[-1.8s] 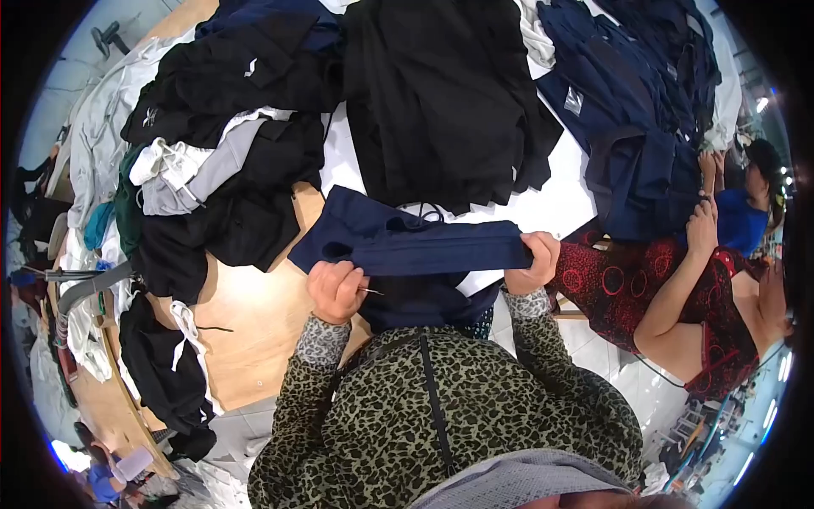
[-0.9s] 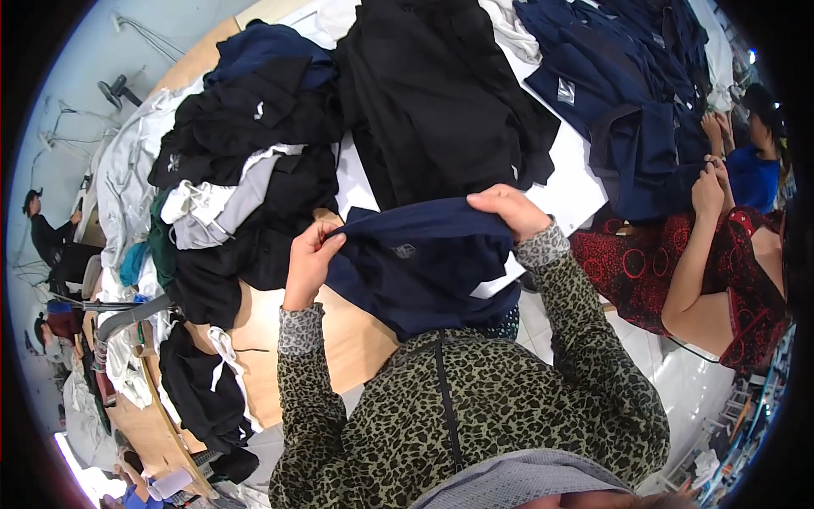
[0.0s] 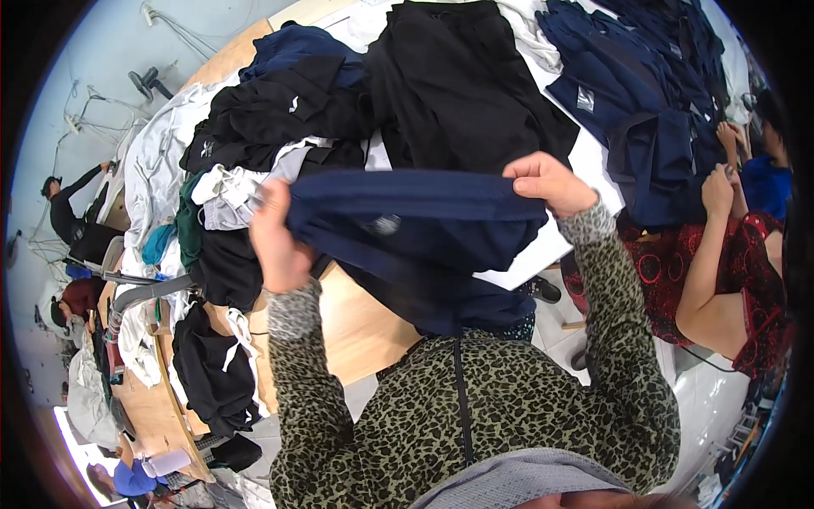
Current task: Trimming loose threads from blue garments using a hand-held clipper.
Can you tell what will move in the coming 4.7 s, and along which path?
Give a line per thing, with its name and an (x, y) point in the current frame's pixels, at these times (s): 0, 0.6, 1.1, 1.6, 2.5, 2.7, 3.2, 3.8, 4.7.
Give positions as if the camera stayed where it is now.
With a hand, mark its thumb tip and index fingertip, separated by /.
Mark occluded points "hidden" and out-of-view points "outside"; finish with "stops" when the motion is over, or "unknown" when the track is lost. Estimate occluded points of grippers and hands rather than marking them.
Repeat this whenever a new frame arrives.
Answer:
navy blue shorts: (420, 242) (408, 229) (423, 241) (420, 263) (434, 267) (436, 267) (441, 265) (449, 267) (444, 255)
small red thread clipper: (259, 195) (207, 209) (268, 216) (355, 212) (367, 241) (372, 244) (385, 248) (437, 252) (422, 267)
left hand: (275, 180)/(287, 180) (223, 191)/(229, 193) (299, 212)/(301, 216) (376, 215)/(379, 223) (393, 237)/(392, 237) (398, 242)/(396, 241) (410, 251)/(407, 243) (448, 254)/(448, 243) (441, 265)/(442, 273)
right hand: (510, 183)/(505, 192) (523, 129)/(510, 169) (514, 170)/(509, 188) (425, 228)/(422, 235) (477, 246)/(476, 239) (479, 254)/(478, 243) (479, 255)/(463, 234) (475, 245)/(470, 241) (472, 282)/(468, 253)

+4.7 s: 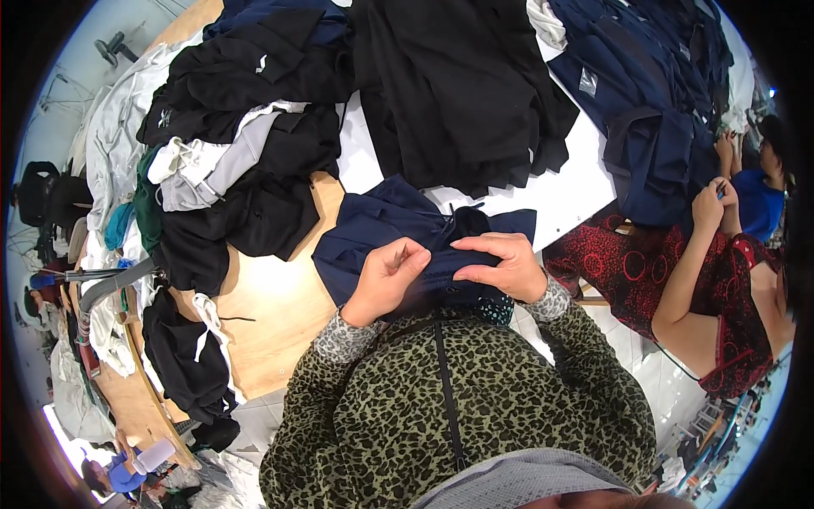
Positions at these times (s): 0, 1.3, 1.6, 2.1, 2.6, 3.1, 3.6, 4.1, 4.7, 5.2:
navy blue shorts: (430, 244) (434, 249) (433, 251) (443, 260) (413, 220) (419, 217) (435, 263) (438, 250) (446, 254) (445, 254)
small red thread clipper: (404, 256) (406, 242) (395, 251) (419, 256) (445, 262) (431, 249) (415, 235) (436, 245) (418, 248) (411, 252)
left hand: (426, 255)/(426, 262) (429, 244)/(430, 248) (420, 240)/(415, 243) (436, 243)/(440, 241) (440, 258)/(449, 245) (449, 258)/(447, 246) (441, 242)/(437, 247) (453, 265)/(462, 228) (446, 268)/(449, 241) (439, 269)/(442, 245)
right hand: (461, 277)/(457, 244) (449, 251)/(452, 246) (455, 258)/(454, 253) (472, 251)/(460, 248) (463, 252)/(448, 254) (467, 253)/(453, 255) (474, 257)/(463, 263) (465, 274)/(463, 255) (477, 269)/(475, 231) (472, 266)/(470, 242)

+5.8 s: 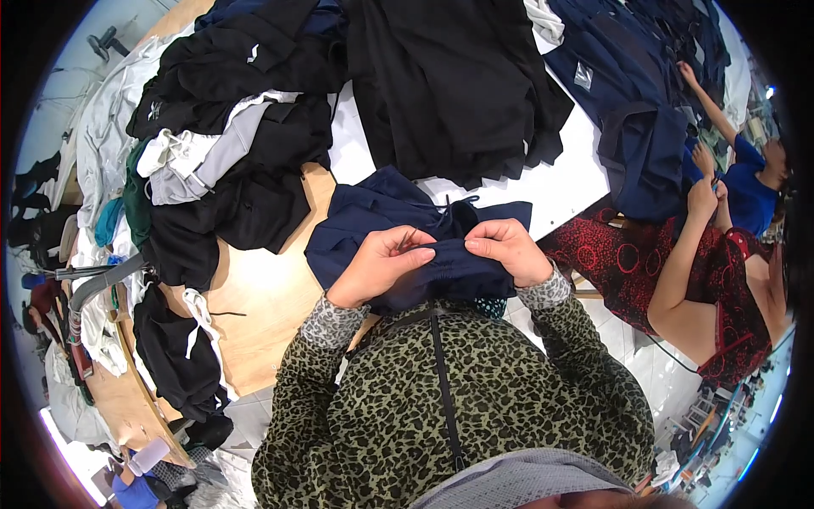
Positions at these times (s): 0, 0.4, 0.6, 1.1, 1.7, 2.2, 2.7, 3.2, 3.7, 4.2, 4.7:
navy blue shorts: (438, 252) (434, 252) (438, 255) (440, 257) (441, 261) (437, 258) (444, 260) (445, 249) (437, 259) (436, 257) (421, 229)
small red thread clipper: (404, 241) (402, 236) (405, 233) (415, 251) (432, 244) (413, 241) (425, 241) (415, 236) (414, 238) (410, 236) (422, 285)
right hand: (468, 243)/(464, 246) (468, 243)/(457, 245) (463, 255)/(453, 250) (453, 249)/(447, 242) (452, 248)/(445, 243) (456, 247)/(447, 241) (456, 247)/(448, 242) (463, 247)/(461, 237) (450, 245)/(445, 240) (452, 244)/(444, 239) (477, 256)/(471, 252)

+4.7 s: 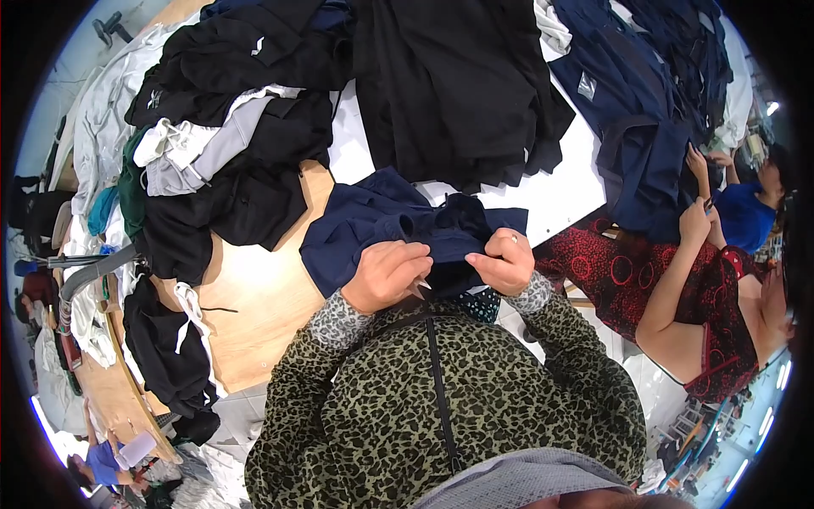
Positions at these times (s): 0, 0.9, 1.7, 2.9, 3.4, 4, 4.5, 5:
navy blue shorts: (420, 232) (394, 221) (407, 215) (409, 221) (404, 217) (428, 236) (391, 222) (382, 225)
small red thread clipper: (418, 288) (430, 238) (423, 251) (430, 257) (453, 240) (392, 224) (426, 238) (445, 229)
left hand: (427, 263)/(424, 260) (448, 252)/(444, 253) (437, 245)/(442, 235) (446, 253)/(447, 237) (440, 244)/(434, 239) (419, 234)/(422, 237) (441, 228)/(436, 226) (446, 227)/(441, 216)
right hand: (474, 261)/(469, 257) (467, 267)/(465, 258) (471, 241)/(478, 243) (460, 237)/(462, 234) (461, 248)/(457, 242) (451, 243)/(456, 238) (447, 240)/(453, 236) (446, 241)/(450, 237)

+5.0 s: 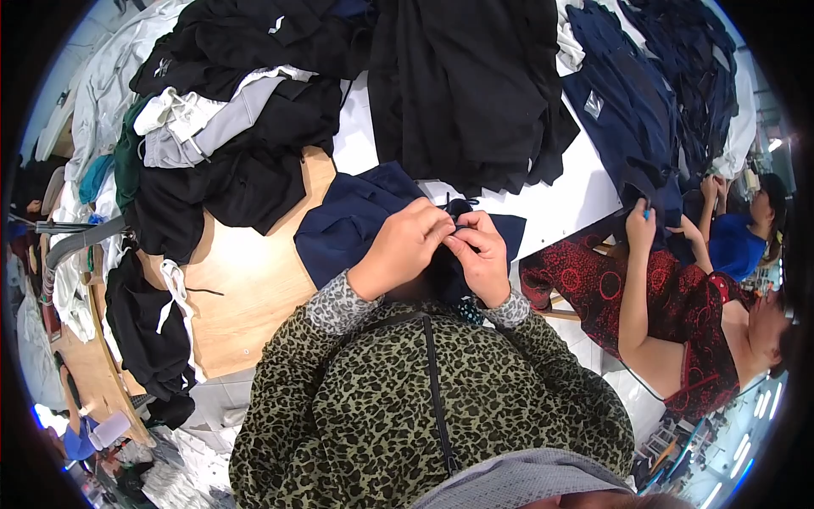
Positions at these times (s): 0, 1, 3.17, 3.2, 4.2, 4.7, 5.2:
navy blue shorts: (384, 219) (417, 242) (419, 258) (419, 260) (432, 256) stops
small red thread clipper: (448, 229) (393, 201) (425, 222) (429, 223) (414, 226) (421, 227) (424, 230)
left hand: (449, 226)/(445, 215) (427, 206)/(425, 209) (444, 234)/(451, 197) (447, 238)/(456, 207) (435, 247)/(437, 241) (444, 236)/(444, 234) (442, 228)/(436, 228)
right hand: (446, 241)/(450, 238) (455, 240)/(461, 241) (480, 240)/(469, 240) (484, 234)/(470, 236) (467, 249)/(459, 247) (459, 241)/(449, 237) (449, 242)/(441, 238)

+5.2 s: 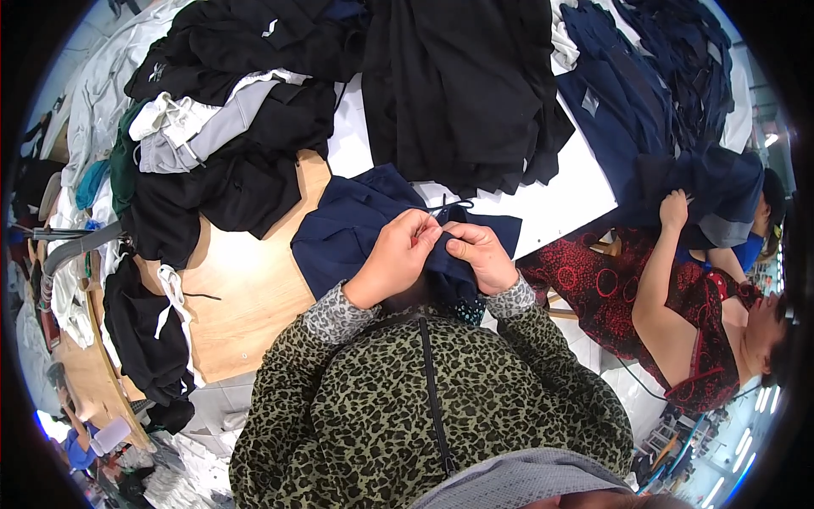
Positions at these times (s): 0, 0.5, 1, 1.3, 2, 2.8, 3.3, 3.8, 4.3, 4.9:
navy blue shorts: (427, 257) (428, 258) (416, 270) (416, 276) (415, 277) (434, 249) stops
small red thread clipper: (420, 232) (414, 223) (431, 237) (439, 246) (439, 246) (425, 227) (405, 231) (395, 235) (401, 237) (413, 239)
left hand: (438, 230)/(432, 230) (440, 227)/(439, 234) (427, 257)/(434, 223) (438, 261)/(434, 239) (438, 258)/(433, 241) (449, 270)/(459, 227) (433, 267)/(438, 223) (424, 264)/(424, 225) (431, 266)/(435, 236) (440, 257)/(437, 244)
right hand: (445, 243)/(437, 239) (448, 243)/(438, 240) (466, 242)/(448, 243) (467, 247)/(449, 247) (465, 247)/(452, 248) (475, 245)/(472, 238) (478, 241)/(469, 217) (488, 233)/(493, 208) (488, 231)/(483, 222) (449, 266)/(447, 236)

